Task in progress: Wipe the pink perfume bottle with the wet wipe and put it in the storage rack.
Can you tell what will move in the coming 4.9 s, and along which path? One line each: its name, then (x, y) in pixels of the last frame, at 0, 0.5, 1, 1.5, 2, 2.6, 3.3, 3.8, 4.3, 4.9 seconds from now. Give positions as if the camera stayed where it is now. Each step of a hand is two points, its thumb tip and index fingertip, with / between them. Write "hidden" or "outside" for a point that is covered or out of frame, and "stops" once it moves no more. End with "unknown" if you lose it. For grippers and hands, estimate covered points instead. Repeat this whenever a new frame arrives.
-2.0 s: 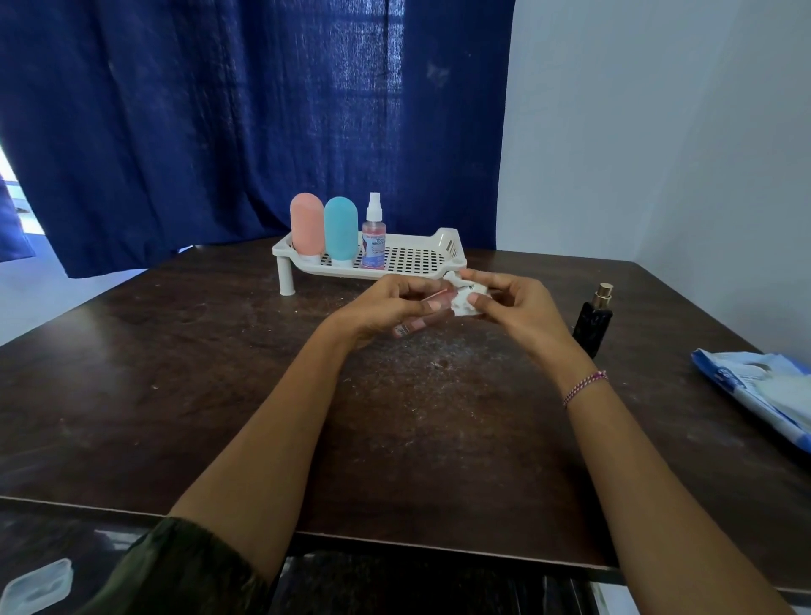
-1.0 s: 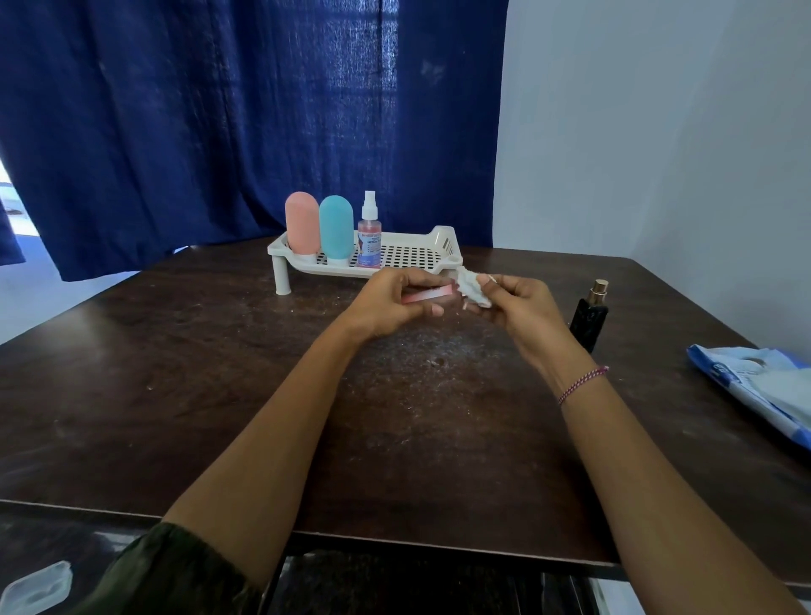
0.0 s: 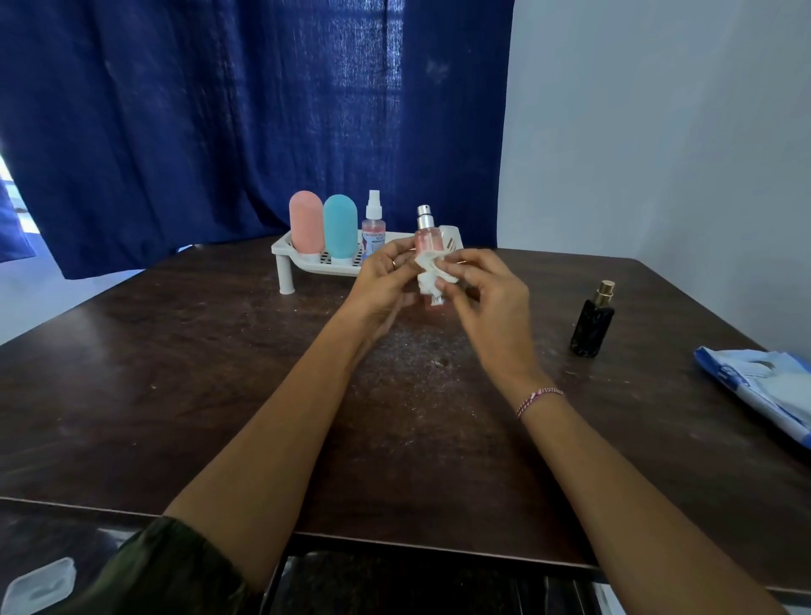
pink perfume bottle: (430, 251) (410, 244) (407, 246) (416, 250) (445, 274) (428, 252) (444, 288) (420, 252) (416, 255) (424, 262)
crumpled white wet wipe: (432, 273) (431, 255) (431, 258) (448, 260) (446, 264) (431, 274) (454, 260) (416, 306) (451, 325) (450, 342)
left hand: (426, 258)/(429, 242) (402, 236)/(416, 234) (396, 235)/(412, 233) (400, 238)/(414, 234) (432, 267)/(452, 255) (417, 252)/(437, 236) (439, 277)/(448, 252) (418, 252)/(421, 226) (419, 257)/(411, 228) (432, 264)/(410, 231)
right hand: (442, 282)/(444, 258) (440, 272)/(445, 255) (441, 273)/(444, 249) (449, 265)/(456, 244) (453, 269)/(458, 251) (437, 288)/(439, 266) (458, 269)/(461, 251) (419, 314)/(416, 295) (430, 330)/(448, 316) (428, 291)/(443, 271)

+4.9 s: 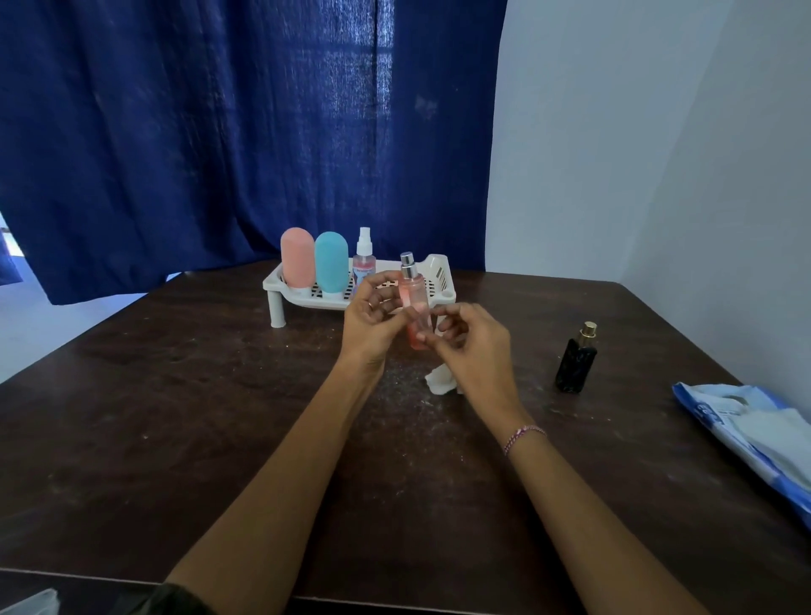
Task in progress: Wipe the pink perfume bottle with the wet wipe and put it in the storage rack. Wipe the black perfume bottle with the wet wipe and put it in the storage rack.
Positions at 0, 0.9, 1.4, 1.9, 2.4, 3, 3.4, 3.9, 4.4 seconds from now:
pink perfume bottle: (414, 306) (396, 265) (390, 269) stops
left hand: (422, 307)/(400, 275) (389, 276)/(381, 266) (384, 278)/(379, 272) (375, 282)/(372, 275) (391, 275)/(387, 265) (489, 300)/(486, 287) (545, 336)/(547, 318) (551, 364)/(548, 333) (553, 379)/(553, 339)
right hand: (419, 333)/(433, 313) (400, 273)/(404, 260) (393, 278)/(393, 283) (396, 280)/(397, 283) (423, 273)/(429, 256) (536, 287)/(529, 272) (616, 317)/(607, 289) (619, 343)/(619, 315) (583, 370)/(596, 344)

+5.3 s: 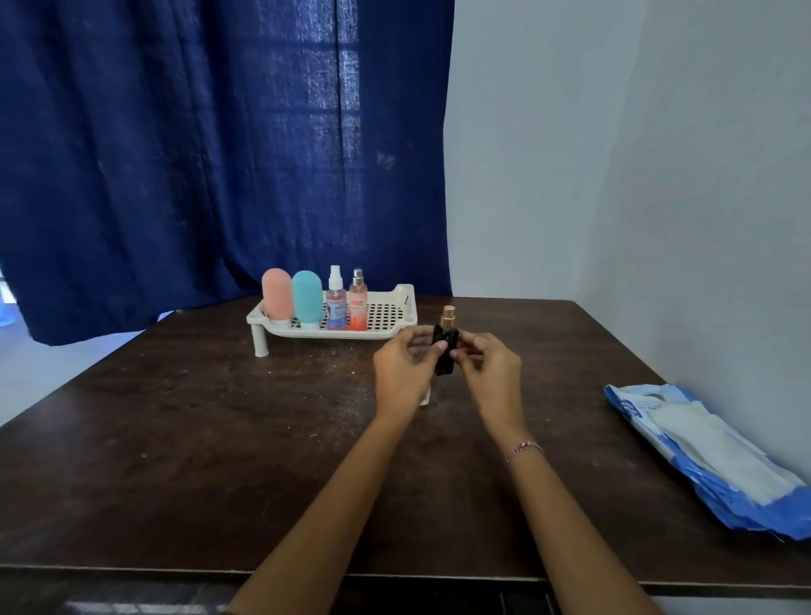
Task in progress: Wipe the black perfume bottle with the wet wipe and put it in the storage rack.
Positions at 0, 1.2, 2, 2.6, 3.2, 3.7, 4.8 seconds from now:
crumpled white wet wipe: (426, 397) (426, 397) (423, 373) (406, 366) (382, 377) (379, 381) (373, 390)
black perfume bottle with gold top: (445, 344) (376, 389) (379, 390) (379, 390) (382, 394) (379, 396) (375, 394)
left hand: (442, 344)/(433, 327) (374, 360)/(381, 352) (381, 361)/(383, 354) (377, 357)/(384, 356) (374, 355)/(383, 351) (377, 357)/(382, 349) (368, 353)/(374, 345)
right hand: (458, 353)/(458, 330) (387, 379)/(390, 349) (427, 355)/(434, 359) (409, 368)/(407, 345) (392, 380)/(383, 364) (388, 384)/(381, 373) (388, 400)/(374, 383)

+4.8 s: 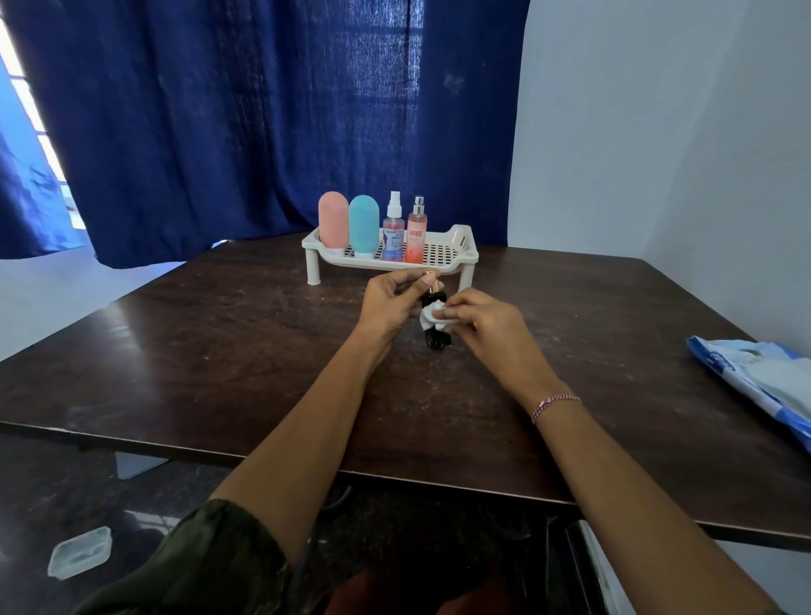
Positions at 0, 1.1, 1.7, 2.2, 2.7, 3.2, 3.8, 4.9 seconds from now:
crumpled white wet wipe: (435, 317) (440, 311) (443, 339) (456, 302) (455, 306) (443, 312) (438, 314) (430, 336)
black perfume bottle with gold top: (436, 322) (442, 327) (443, 315) (445, 323) (443, 323) (438, 326) (437, 325) (425, 300)
left hand: (431, 279)/(436, 273) (441, 283)/(446, 275) (443, 283)/(449, 275) (449, 286)/(458, 277) (450, 285)/(466, 283) (443, 284)/(464, 289) (436, 282)/(457, 288) (411, 271)/(439, 274)
right hand: (451, 329)/(436, 310) (451, 324)/(443, 306) (452, 338)/(441, 323) (467, 306)/(462, 289) (463, 309)/(457, 295) (454, 320)/(444, 304) (448, 322)/(440, 305) (441, 339)/(429, 325)

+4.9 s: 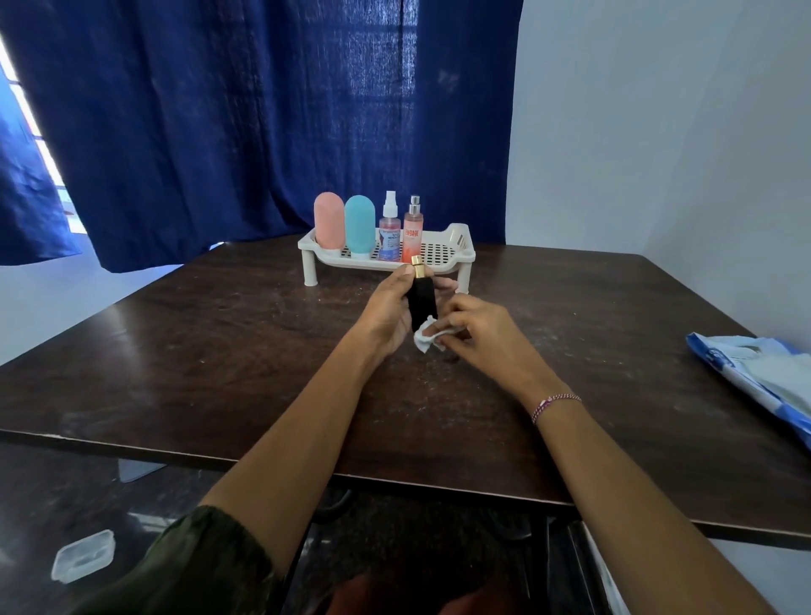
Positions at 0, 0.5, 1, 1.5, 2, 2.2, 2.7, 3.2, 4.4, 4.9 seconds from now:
crumpled white wet wipe: (427, 335) (441, 302) (420, 327) (440, 295) (422, 317) (439, 298) (418, 325) (424, 306) (419, 303) (410, 312)
black perfume bottle with gold top: (422, 299) (438, 320) (421, 303) (433, 322) (421, 301) (429, 318) (417, 300) (419, 310) (418, 305) (414, 290)
left hand: (408, 270)/(435, 272) (435, 278)/(461, 285) (417, 271)/(442, 277) (444, 285)/(467, 287) (421, 272)/(449, 278) (436, 277)/(458, 282) (413, 266)/(444, 272) (417, 267)/(443, 274) (422, 269)/(446, 276) (405, 262)/(439, 266)
right hand: (438, 338)/(426, 324) (448, 307)/(446, 287) (429, 334)/(421, 314) (449, 302)/(449, 281) (436, 319)/(430, 303) (450, 302)/(448, 284) (429, 329)/(420, 314) (434, 316)/(426, 298) (438, 308)/(428, 291) (424, 322)/(416, 303)

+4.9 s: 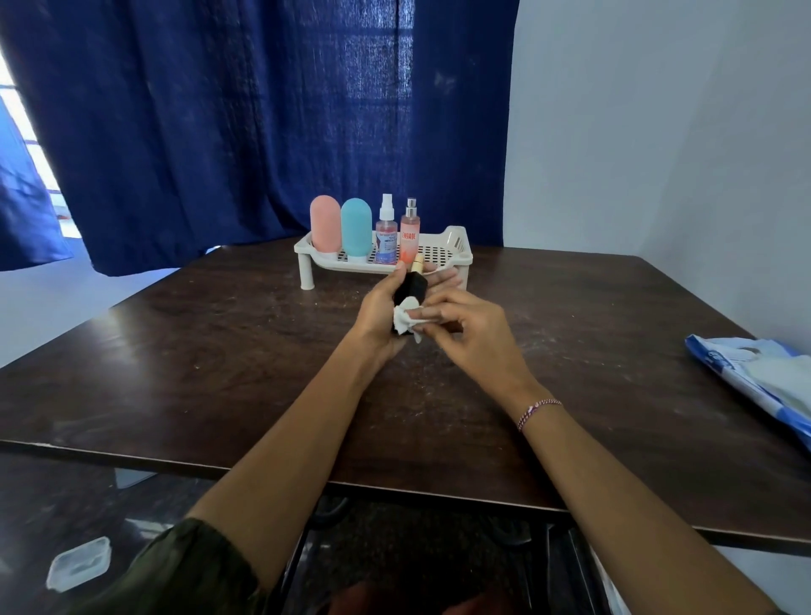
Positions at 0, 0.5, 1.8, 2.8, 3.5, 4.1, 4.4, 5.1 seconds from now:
crumpled white wet wipe: (407, 316) (432, 294) (447, 288) (413, 314) (441, 286) (438, 298) (468, 267) (458, 297)
black perfume bottle with gold top: (411, 293) (418, 308) (429, 314) (416, 289) (426, 303) (430, 301) (440, 307) (437, 309)
left hand: (402, 265)/(436, 269) (421, 273)/(446, 278) (438, 279)/(454, 305) (410, 262)/(433, 266) (427, 270)/(452, 279) (435, 269)/(449, 280) (446, 282)/(455, 285) (440, 282)/(449, 293)
right hand: (421, 326)/(412, 307) (446, 301)/(443, 281) (459, 295)/(453, 278) (427, 322)/(417, 299) (451, 296)/(451, 272) (448, 302)/(445, 284) (483, 280)/(479, 257) (457, 302)/(455, 283)

